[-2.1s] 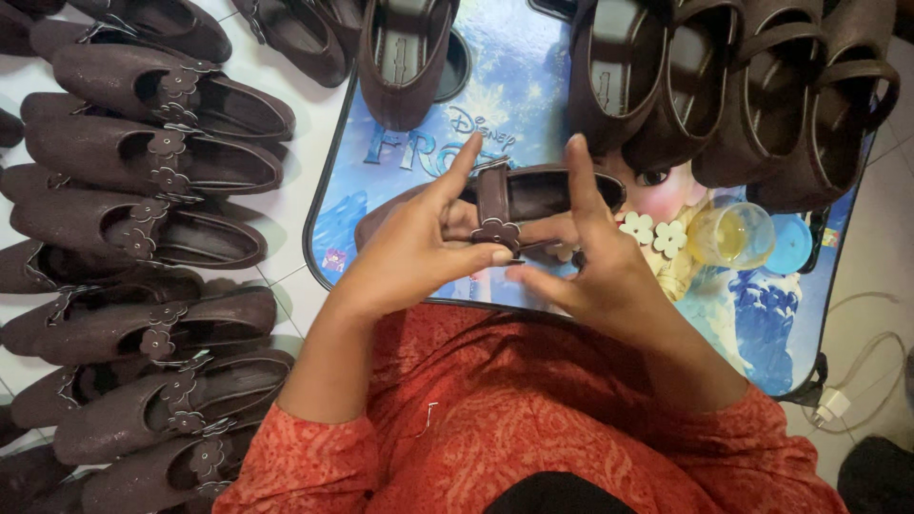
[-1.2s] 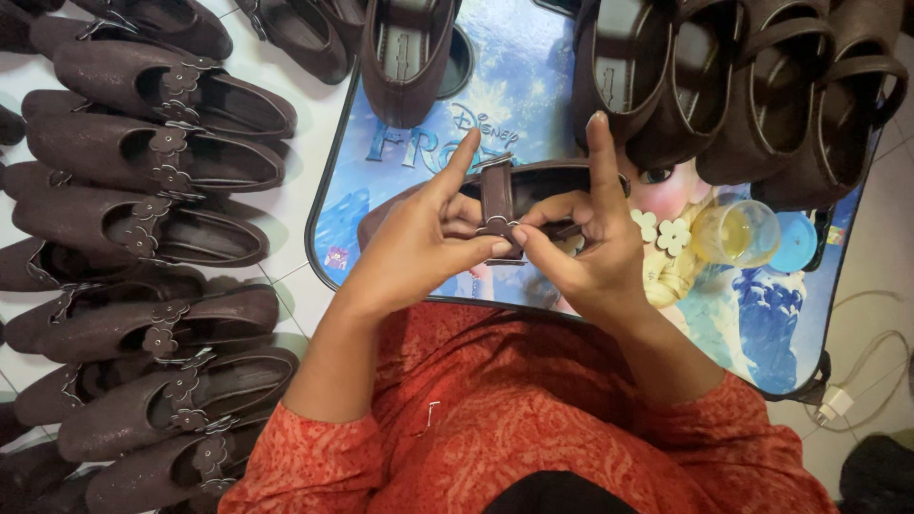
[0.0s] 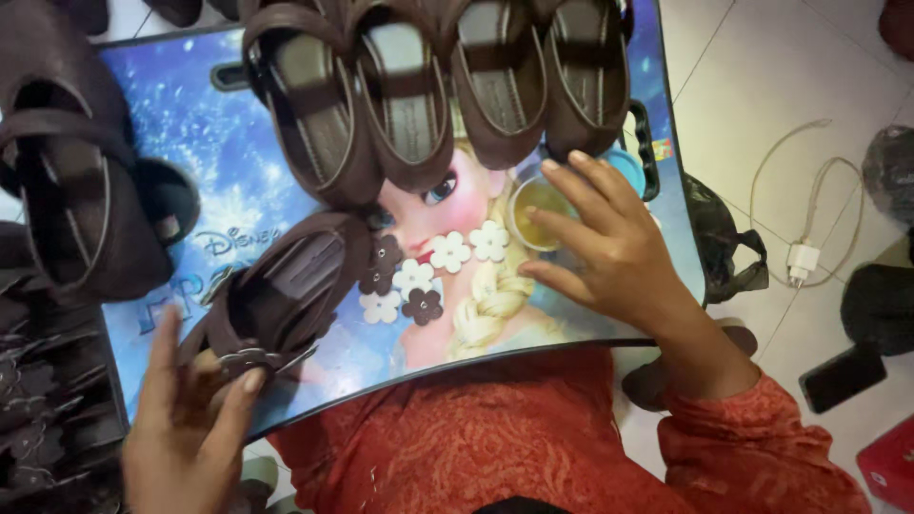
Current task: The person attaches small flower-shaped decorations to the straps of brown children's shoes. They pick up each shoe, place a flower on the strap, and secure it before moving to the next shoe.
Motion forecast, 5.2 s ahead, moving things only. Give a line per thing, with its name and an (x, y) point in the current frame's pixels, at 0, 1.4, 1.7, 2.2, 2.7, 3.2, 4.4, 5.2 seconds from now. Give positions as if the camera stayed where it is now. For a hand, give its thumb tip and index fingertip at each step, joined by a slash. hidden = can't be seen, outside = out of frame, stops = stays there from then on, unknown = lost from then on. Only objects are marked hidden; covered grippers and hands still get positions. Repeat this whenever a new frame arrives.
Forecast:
brown strap shoe: (271, 307) (262, 322) (262, 322) (262, 322) (262, 322) (262, 322) (269, 305) (287, 335)
brown flower decoration with white back: (451, 251) (466, 251) (474, 273) (455, 311) (446, 316) (441, 319) (246, 283) (263, 310)
left hand: (246, 386)/(168, 326) (453, 253)/(448, 230) (458, 282)/(450, 235) (437, 321)/(420, 258) (422, 327)/(401, 258) (411, 329)/(392, 263) (176, 303)/(159, 263) (260, 369)/(225, 315)
right hand: (524, 269)/(537, 216) (567, 326)/(579, 271) (582, 329)/(563, 299) (491, 319)/(463, 305) (477, 336)/(447, 325) (490, 360)/(465, 353) (242, 264)/(187, 165) (300, 336)/(251, 227)

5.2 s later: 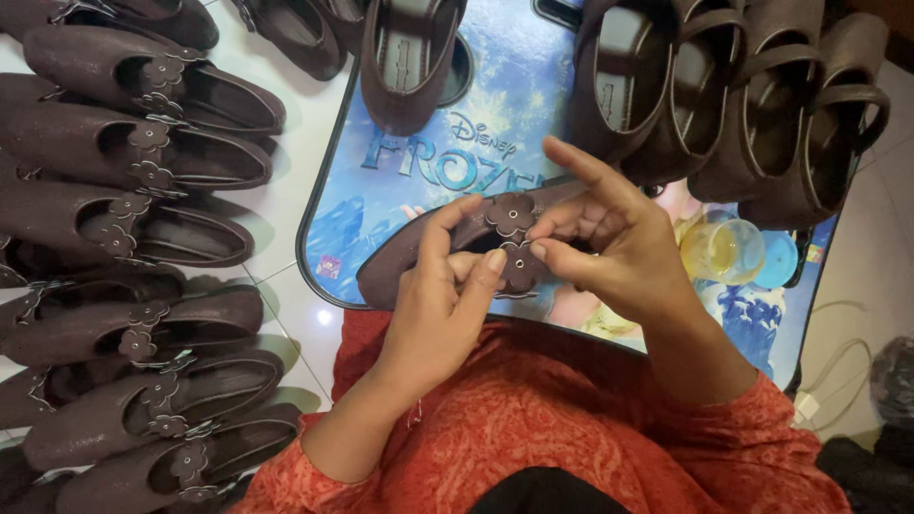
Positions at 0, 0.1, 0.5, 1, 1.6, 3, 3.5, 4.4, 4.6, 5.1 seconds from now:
brown strap shoe: (478, 246) (481, 247) (480, 248) (479, 250) (483, 247) (492, 252) (492, 251) (490, 252) (490, 247) (490, 226)
brown flower decoration with white back: (511, 214) (513, 216) (513, 219) (513, 220) (513, 222) (518, 246) (520, 242) (503, 235) (505, 224) (510, 201)
left hand: (495, 259)/(469, 201) (493, 260)/(466, 202) (488, 258)/(468, 201) (490, 263)/(468, 204) (510, 284)/(470, 207) (512, 294)/(479, 219) (494, 285)/(473, 215) (518, 292)/(474, 207) (515, 273)/(479, 195) (489, 228)/(465, 135)
right hand: (538, 251)/(552, 144) (539, 254)/(553, 148) (540, 259)/(553, 157) (537, 263)/(552, 159) (555, 270)/(588, 171) (528, 282)/(572, 184) (527, 306)/(584, 189) (536, 287)/(550, 269) (521, 255)/(532, 226) (549, 245)/(643, 149)

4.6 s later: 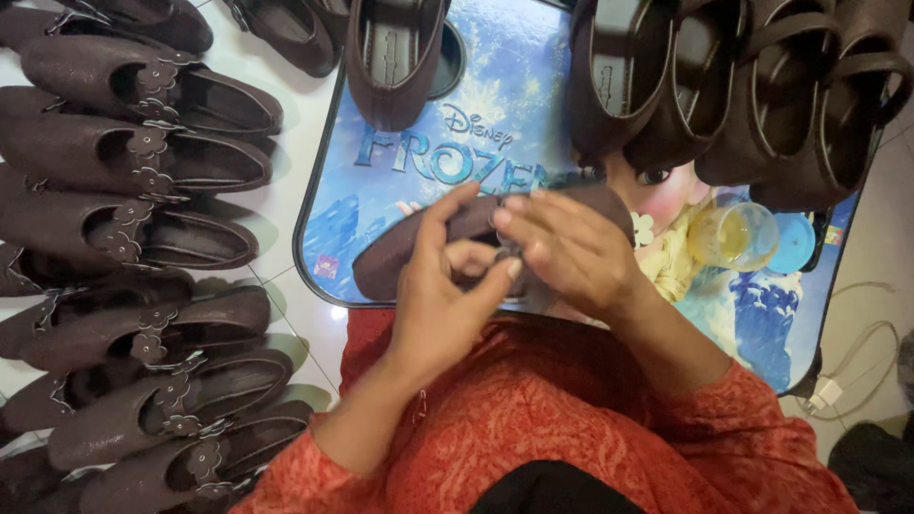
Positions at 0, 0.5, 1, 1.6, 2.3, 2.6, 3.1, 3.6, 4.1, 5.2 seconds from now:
brown strap shoe: (486, 240) (488, 218) (490, 216) (485, 218) (491, 223) (493, 225) (541, 125) outside (514, 31) (514, 31)
brown flower decoration with white back: (501, 217) (510, 190) (507, 193) (500, 198) (500, 198) (500, 203) (530, 97) outside outside outside
left hand: (511, 266)/(472, 187) (482, 221)/(456, 126) (492, 245)/(453, 116) (495, 246)/(463, 124) (495, 247)/(461, 124) (496, 232)/(457, 119) (469, 30)/outside (420, 98)/(387, 41) (462, 55)/outside outside
right hand: (516, 247)/(522, 218) (546, 236)/(638, 132) (538, 222)/(625, 139) (535, 226)/(598, 191) (491, 280)/(576, 200) (512, 297)/(592, 227) (562, 278)/(617, 222) (473, 71)/outside (492, 214)/(550, 124) (669, 329)/(848, 303)

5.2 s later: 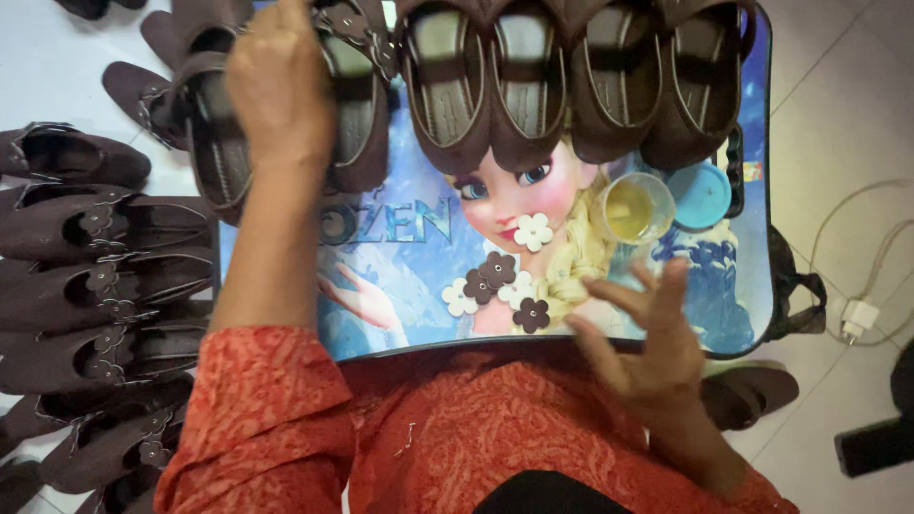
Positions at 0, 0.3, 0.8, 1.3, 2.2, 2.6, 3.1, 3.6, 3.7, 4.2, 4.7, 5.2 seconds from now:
brown strap shoe: (211, 121) (211, 121) (211, 121) (211, 121) (211, 121) (211, 121) (211, 121) (211, 121) (211, 121) (211, 121) (207, 89) (284, 349)
brown flower decoration with white back: (533, 231) (533, 231) (533, 231) (534, 237) (534, 269) (524, 281) (516, 291) (511, 294) (509, 293) (506, 327) (501, 259) (516, 268)
left hand: (287, 31)/(291, 18) (368, 131)/(365, 108) (531, 232)/(526, 191) (530, 240)/(520, 222) (514, 273)/(507, 222) (498, 282)/(469, 208) (490, 291)/(455, 211) (485, 290)/(449, 212) (482, 289)/(448, 211) (491, 312)/(486, 236) (275, 186)/(225, 164) (253, 473)/(246, 450)
right hand: (575, 320)/(691, 263) (647, 254)/(694, 207) (583, 253)/(619, 206) (604, 278)/(642, 234) (562, 298)/(546, 271) (544, 307)/(527, 287) (543, 316)/(526, 300) (537, 335)/(518, 321) (553, 357)/(530, 343) (532, 318)/(551, 252) (523, 270)/(541, 199) (510, 271)/(524, 195)

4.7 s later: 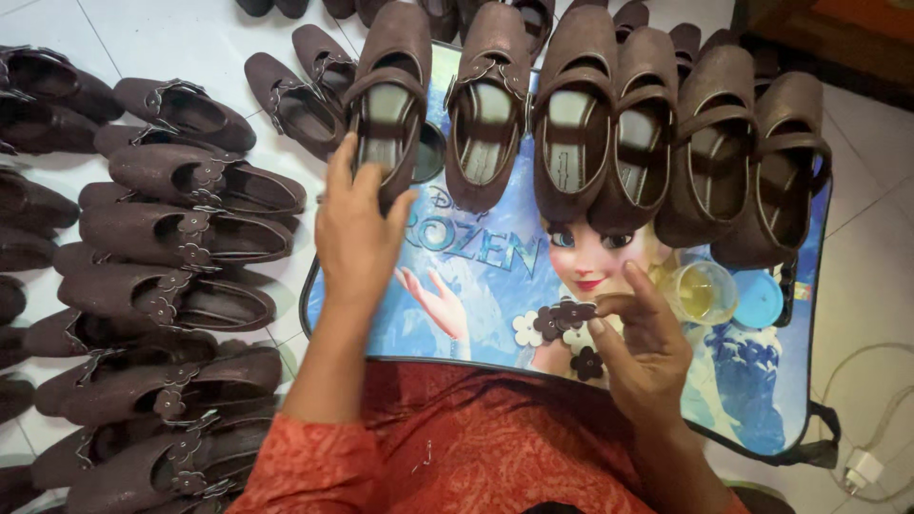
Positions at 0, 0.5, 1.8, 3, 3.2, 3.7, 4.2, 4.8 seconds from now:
brown strap shoe: (387, 103) (370, 335) (413, 268) (410, 259) (410, 259) (410, 262) stops
brown flower decoration with white back: (576, 311) (596, 322) (418, 297) (410, 284) (409, 283) (410, 283) (407, 283) (415, 295)
left hand: (406, 193)/(377, 164) (303, 446)/(305, 421) (409, 340)/(402, 285) (409, 282)/(398, 289) (408, 284)/(397, 286) (409, 282)/(394, 276) (410, 294)/(394, 278) (419, 303)/(402, 291)
right hand: (594, 327)/(629, 268) (587, 323)/(621, 259) (448, 302)/(457, 238) (431, 292)/(444, 229) (427, 294)/(440, 229) (437, 293)/(455, 218) (426, 294)/(438, 205) (435, 298)/(458, 201)

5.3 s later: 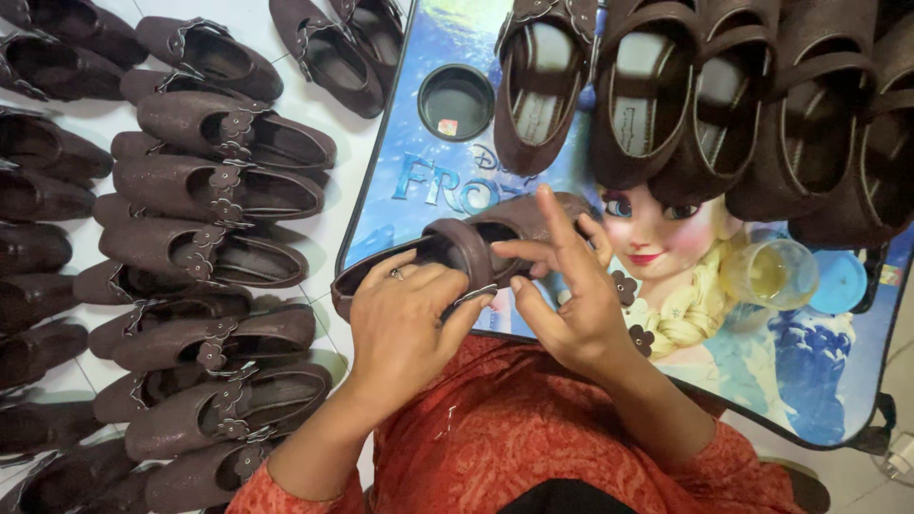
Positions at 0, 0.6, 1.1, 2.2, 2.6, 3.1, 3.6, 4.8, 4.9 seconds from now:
brown strap shoe: (464, 254) (413, 261) (495, 220) (478, 234) (468, 240) stops
brown flower decoration with white back: (476, 294) (435, 239) (496, 166) (475, 190) stops
brown flower decoration with white back: hidden (579, 309) (579, 309) (579, 309) (579, 309) hidden hidden (618, 325) (617, 324)
left hand: (490, 299)/(464, 295) (460, 349)/(424, 256) (428, 216)/(450, 178) (450, 211)/(466, 184) (470, 263)/(471, 217) (621, 301)/(623, 266) (627, 316)/(633, 287) (603, 311)/(609, 312) (604, 311)/(608, 316)
right hand: (518, 288)/(545, 192) (719, 318)/(843, 257) (715, 326)/(820, 279) (730, 320)/(791, 288) (703, 300)/(756, 281) (723, 322)/(771, 320) (729, 363)/(723, 341) (639, 349)/(631, 326) (633, 349)/(625, 325)

